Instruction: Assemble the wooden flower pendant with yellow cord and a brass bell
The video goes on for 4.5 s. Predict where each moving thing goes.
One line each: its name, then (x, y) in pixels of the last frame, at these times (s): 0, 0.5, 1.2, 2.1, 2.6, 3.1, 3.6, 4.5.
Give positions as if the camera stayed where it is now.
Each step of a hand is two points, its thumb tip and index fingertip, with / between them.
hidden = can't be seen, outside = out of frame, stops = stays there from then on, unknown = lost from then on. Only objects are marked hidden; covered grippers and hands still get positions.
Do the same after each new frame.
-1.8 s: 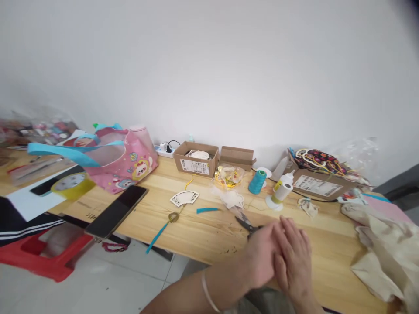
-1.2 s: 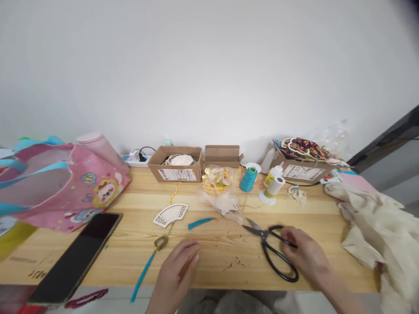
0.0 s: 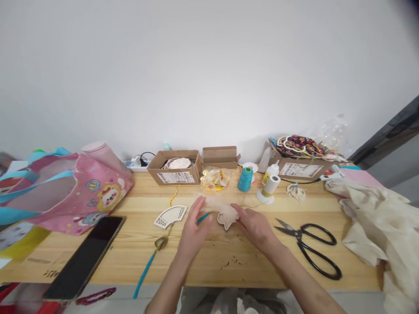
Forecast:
wooden flower pendant: (227, 216) (253, 231) (257, 253) stops
braided yellow cord: hidden (251, 204) (249, 212) (239, 222) (240, 217) (240, 219) (240, 222) (239, 223)
left hand: (210, 215)/(204, 198) (244, 235)/(236, 215) (246, 225)/(246, 217) (236, 206)/(235, 203) (238, 196)/(237, 194) (241, 195)/(241, 197) (239, 196)/(242, 200) (237, 197)/(238, 199)
right hand: (241, 219)/(231, 205) (269, 243)/(264, 227) (252, 222)/(250, 234) (246, 203)/(247, 204) (245, 198)/(243, 201) (242, 199)/(238, 200) stops

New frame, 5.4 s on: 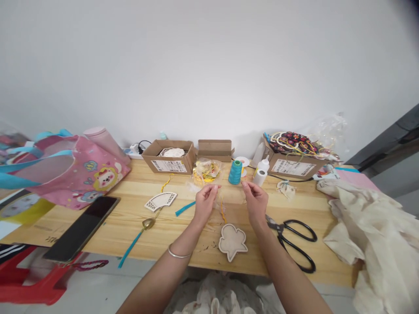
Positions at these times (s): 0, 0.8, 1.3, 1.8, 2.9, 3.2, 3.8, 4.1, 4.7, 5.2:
wooden flower pendant: (232, 241) (232, 241) (232, 241) (232, 241) (217, 200) (219, 200) stops
braided yellow cord: (222, 214) (222, 212) (223, 214) (221, 202) (222, 212) (223, 210) (224, 209) hidden hidden hidden
left hand: (218, 186)/(222, 187) (226, 192)/(228, 192) (227, 194)/(230, 195) (234, 263)/(247, 225) (210, 198)/(220, 193) (214, 199)/(221, 192) (215, 199)/(220, 191) (214, 199)/(219, 191) (215, 201)/(220, 192) (217, 201)/(219, 192)
right hand: (243, 184)/(241, 182) (240, 183)/(238, 184) (240, 183)/(238, 184) (241, 183)/(238, 183) (226, 196)/(223, 200) (226, 196)/(223, 200) (226, 197)/(223, 200) (227, 197)/(224, 201) (227, 197)/(224, 201) (226, 196)/(222, 198)

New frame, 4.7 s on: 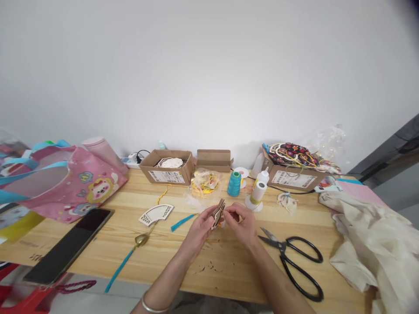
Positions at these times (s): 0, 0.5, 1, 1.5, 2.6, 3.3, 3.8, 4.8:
wooden flower pendant: (218, 214) (219, 212) (219, 210) (219, 210) (217, 212) (216, 217) (219, 220) (215, 226)
left hand: (213, 216)/(219, 206) (215, 217)/(218, 206) (218, 218)/(218, 206) (218, 218)/(217, 206) (220, 220)/(217, 206) (219, 225)/(216, 206) (216, 222)/(219, 209) (212, 219)/(220, 214)

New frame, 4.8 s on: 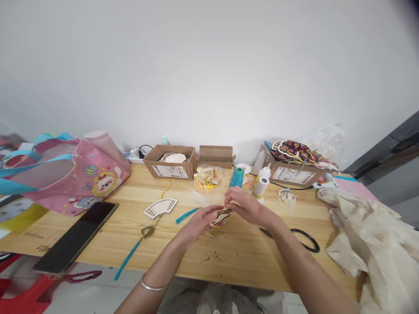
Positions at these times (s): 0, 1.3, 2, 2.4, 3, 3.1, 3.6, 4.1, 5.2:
wooden flower pendant: (221, 217) (221, 218) (231, 222) (231, 234) (232, 237) (232, 237) (232, 237) (231, 233) (233, 229)
left hand: (218, 211)/(224, 207) (225, 228)/(221, 208) (235, 228)/(235, 213) (237, 220)/(234, 219) (239, 220)/(238, 221) (240, 219)/(239, 221) (240, 222)/(242, 220) (239, 215)/(238, 214) (241, 212)/(240, 209)
right hand: (228, 203)/(227, 209) (230, 215)/(231, 216) (239, 211)/(241, 211) (245, 210)/(249, 209) (251, 207)/(254, 208) (251, 206)/(254, 206) (255, 206)/(257, 206) (269, 207)/(265, 203) (259, 207)/(253, 198)

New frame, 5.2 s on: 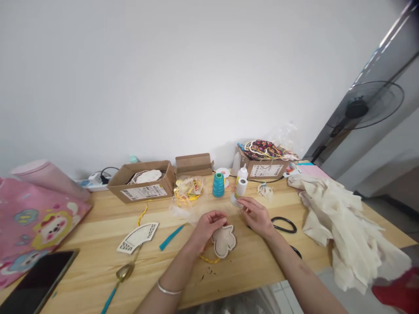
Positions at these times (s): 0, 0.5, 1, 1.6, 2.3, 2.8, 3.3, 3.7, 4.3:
wooden flower pendant: (223, 240) (224, 243) (216, 231) (220, 238) (209, 233) (224, 235) stops
left hand: (228, 220)/(227, 217) (228, 221)/(227, 217) (218, 214)/(218, 209) (223, 216)/(221, 214) (211, 208)/(210, 204) (221, 215)/(223, 214) (190, 204)/(195, 195) (188, 200)/(193, 196) (191, 196)/(192, 199)
right hand: (244, 210)/(237, 202) (253, 203)/(246, 203) (246, 199)/(246, 193) (235, 195)/(240, 198) (222, 213)/(215, 203) (247, 193)/(243, 192) (195, 193)/(192, 197) (194, 194)/(194, 195) (197, 194)/(197, 198)

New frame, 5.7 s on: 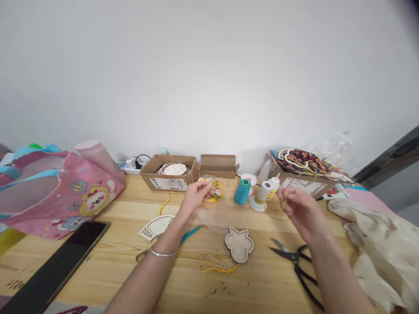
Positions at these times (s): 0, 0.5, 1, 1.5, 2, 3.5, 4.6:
thin gold string: (283, 206) (274, 208) (278, 210) (271, 209) (249, 232) (244, 223) (244, 223)
right hand: (284, 196)/(281, 196) (285, 198)/(284, 200) (285, 200)/(284, 202) (278, 201)/(274, 203) (267, 215)/(261, 208) (247, 225)/(243, 226) (246, 224)/(240, 229)

